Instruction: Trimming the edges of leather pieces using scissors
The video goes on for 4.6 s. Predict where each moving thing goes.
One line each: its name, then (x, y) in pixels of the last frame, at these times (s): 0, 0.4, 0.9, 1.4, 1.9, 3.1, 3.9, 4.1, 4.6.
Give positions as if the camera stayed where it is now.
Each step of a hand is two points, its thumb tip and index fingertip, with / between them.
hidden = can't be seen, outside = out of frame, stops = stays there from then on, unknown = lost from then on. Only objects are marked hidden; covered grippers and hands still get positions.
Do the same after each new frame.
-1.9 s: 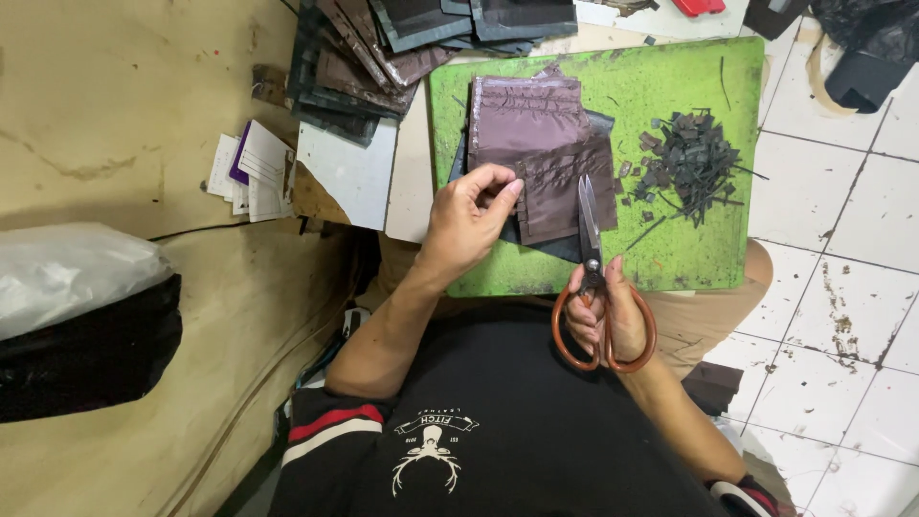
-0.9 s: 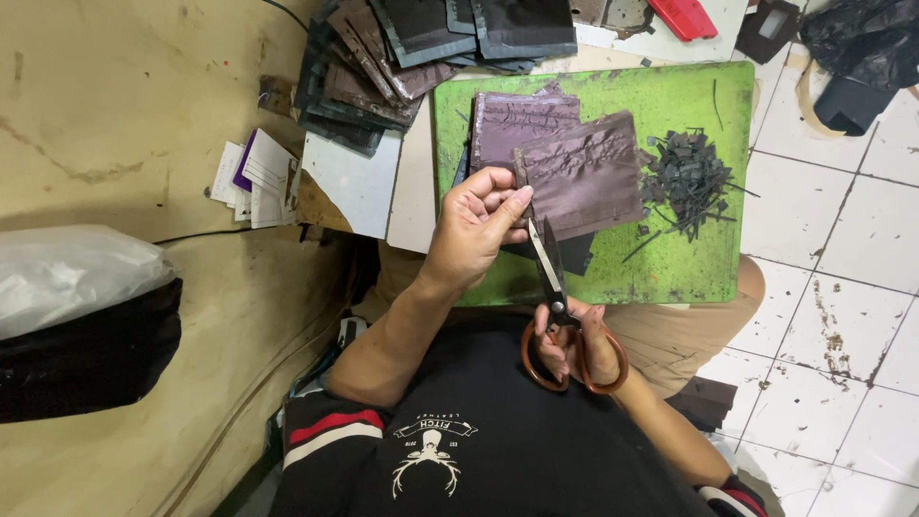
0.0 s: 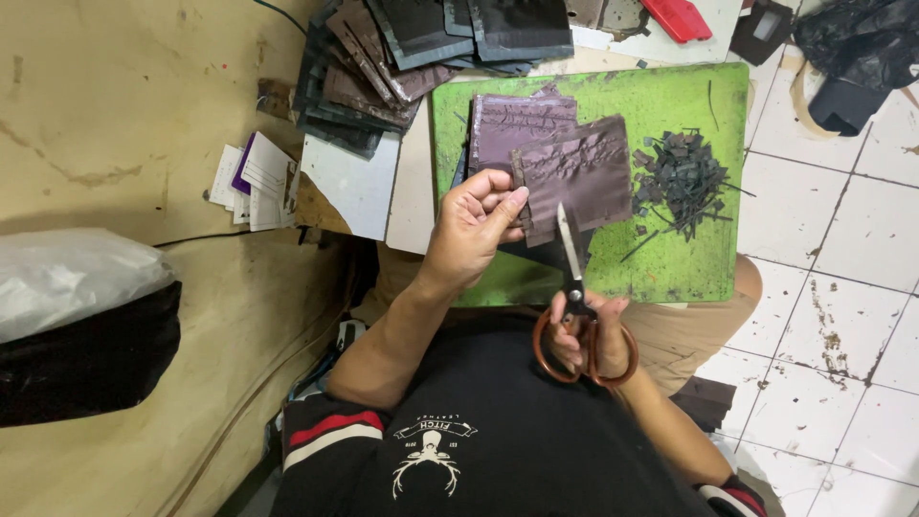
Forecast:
large scissors with brown handles: (576, 296) (559, 291) (555, 285) (557, 288) (560, 293) (570, 281) (560, 289) stops
brown lined leather piece: (573, 180) (579, 191) (585, 195) (583, 195) (587, 212) (570, 206) (571, 207) (575, 206) (580, 204)
left hand: (521, 193)/(523, 190) (528, 198)/(536, 198) (527, 187)/(536, 185) (535, 201)/(546, 206) (538, 210)/(549, 217) (526, 196)/(539, 199) (531, 202)/(537, 201) stops
right hand: (627, 297)/(552, 316) (609, 290)/(535, 313) (599, 284)/(532, 308) (605, 286)/(533, 309) (609, 290)/(536, 313) (615, 279)/(548, 304) (606, 284)/(538, 312) stops

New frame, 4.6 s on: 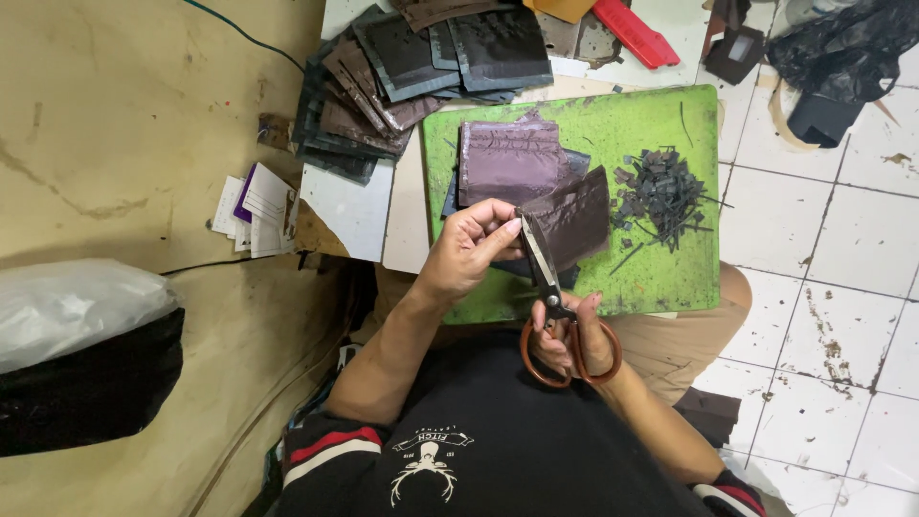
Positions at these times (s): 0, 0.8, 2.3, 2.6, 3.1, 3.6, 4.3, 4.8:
large scissors with brown handles: (553, 300) (618, 255) (597, 232) (600, 245) (604, 246) (601, 243) (600, 225) (601, 225)
brown lined leather piece: (567, 218) (547, 228) outside stops
left hand: (519, 219)/(527, 221) (499, 221)/(509, 220) (497, 203)/(451, 170) (502, 206)/(453, 175) (506, 214)/(455, 181) (506, 207)/(457, 178) (504, 203)/(452, 166) (499, 174)/(444, 141)
right hand: (598, 292)/(533, 325) (636, 260)/(588, 253) (580, 236)/(565, 233) (582, 241)/(567, 237) (585, 244)/(569, 242) (585, 245)/(568, 241) (584, 227)/(566, 227) (582, 226)/(565, 224)

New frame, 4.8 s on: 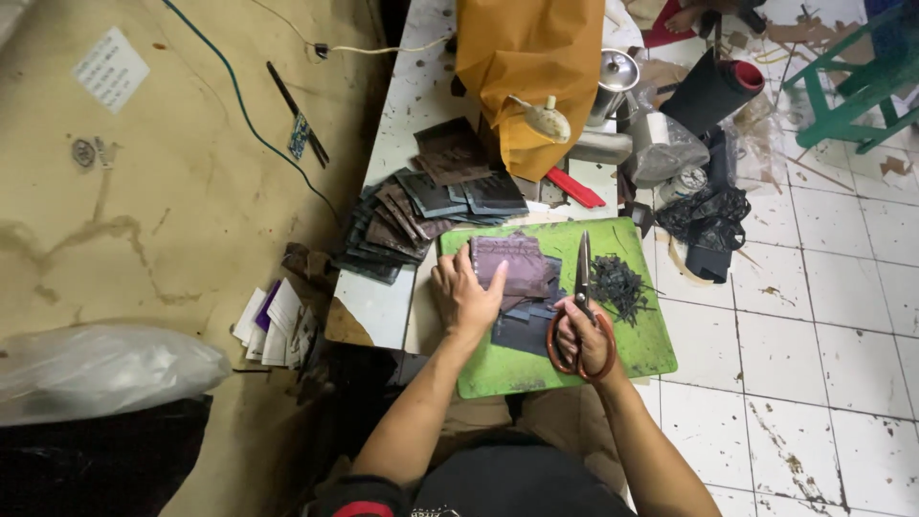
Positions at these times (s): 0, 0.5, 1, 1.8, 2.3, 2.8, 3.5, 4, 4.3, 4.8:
large scissors with brown handles: (582, 302) (582, 302) (589, 298) (593, 271) (589, 266) (564, 274) (535, 293) (568, 281) (550, 292) (528, 300)
brown lined leather piece: (507, 267) (507, 266) (511, 270) (524, 288) (524, 283) stops
left hand: (506, 269)/(467, 247) (502, 272)/(472, 255) (489, 261)/(483, 262) (478, 283)/(485, 276) (494, 313)/(485, 281) (495, 303)/(495, 300) (505, 313)/(506, 308) (499, 303)/(504, 305) (502, 306)/(506, 307) (508, 306)/(514, 304)
right hand: (568, 302)/(555, 305) (568, 304)/(556, 304) (579, 299)/(566, 302) (564, 280)/(571, 270) (559, 273)/(568, 265) (546, 272)/(557, 265) (518, 293)/(521, 286) (549, 284)/(555, 278) (528, 298)/(535, 288) (518, 306)/(526, 294)

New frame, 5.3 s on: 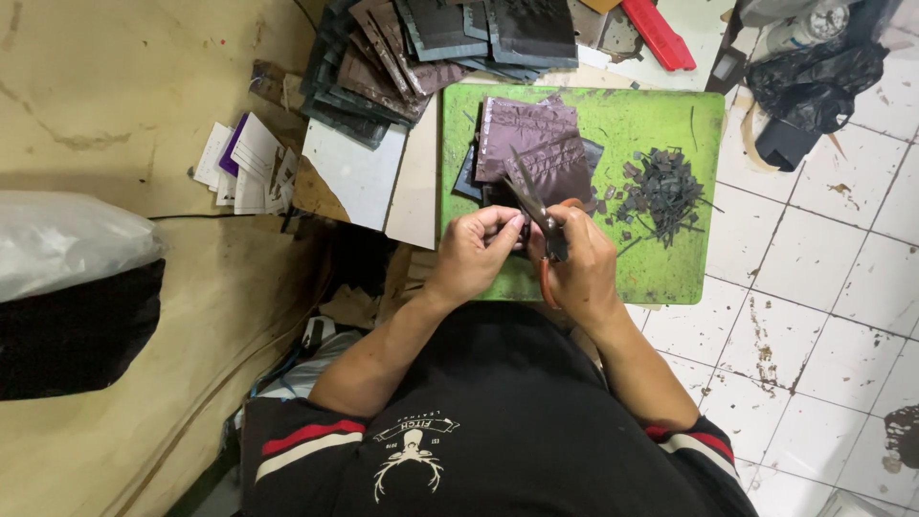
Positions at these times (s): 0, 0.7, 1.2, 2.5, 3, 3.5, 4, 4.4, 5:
large scissors with brown handles: (549, 227) (578, 210) (563, 214) (560, 208) (560, 198) (554, 202) (538, 202) (547, 207) (553, 200)
left hand: (521, 219)/(531, 218) (528, 219)/(532, 218) (525, 218)/(529, 204) (521, 211)/(525, 196) (525, 213)/(532, 200) (522, 208)/(529, 199) (522, 206)/(528, 200) (522, 205)/(523, 199) (526, 200)/(530, 189)
right hand: (534, 226)/(546, 213) (545, 218)/(561, 203) (535, 219)/(549, 206) (535, 211)/(550, 200) (528, 201)/(552, 191) (535, 207)/(547, 194) (535, 229)/(540, 194) (532, 212)/(543, 194) (531, 206)/(544, 190)

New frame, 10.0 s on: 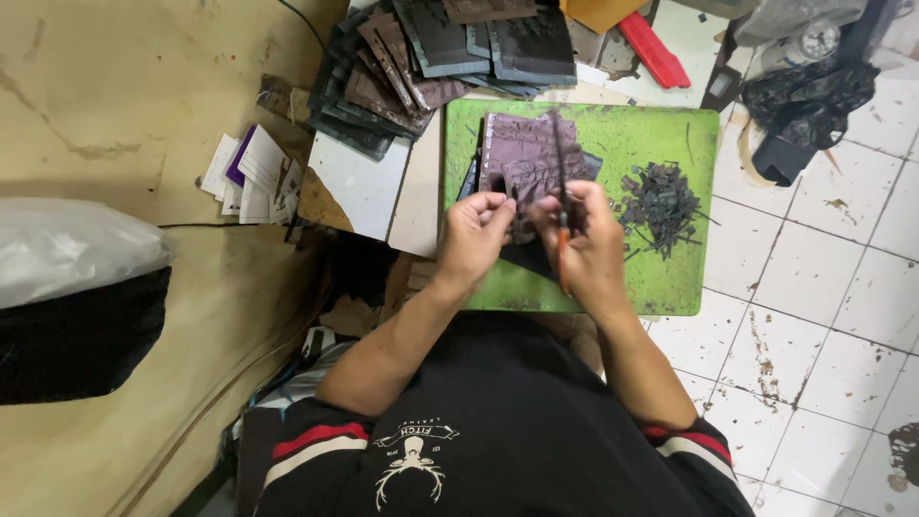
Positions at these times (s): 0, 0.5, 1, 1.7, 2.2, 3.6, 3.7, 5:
large scissors with brown handles: (563, 213) (541, 304) (532, 299) (530, 283) (536, 285) (536, 280) (536, 280) (553, 284)
brown lined leather piece: (543, 190) (548, 194) (549, 194) (551, 188) (553, 190) (559, 200) stops
right hand: (539, 202)/(553, 193) (575, 299)/(522, 318) (561, 294)/(514, 313) (557, 274)/(511, 297) (559, 277)/(517, 304) (563, 271)/(516, 301) (562, 271)/(516, 301) (582, 282)/(531, 298)

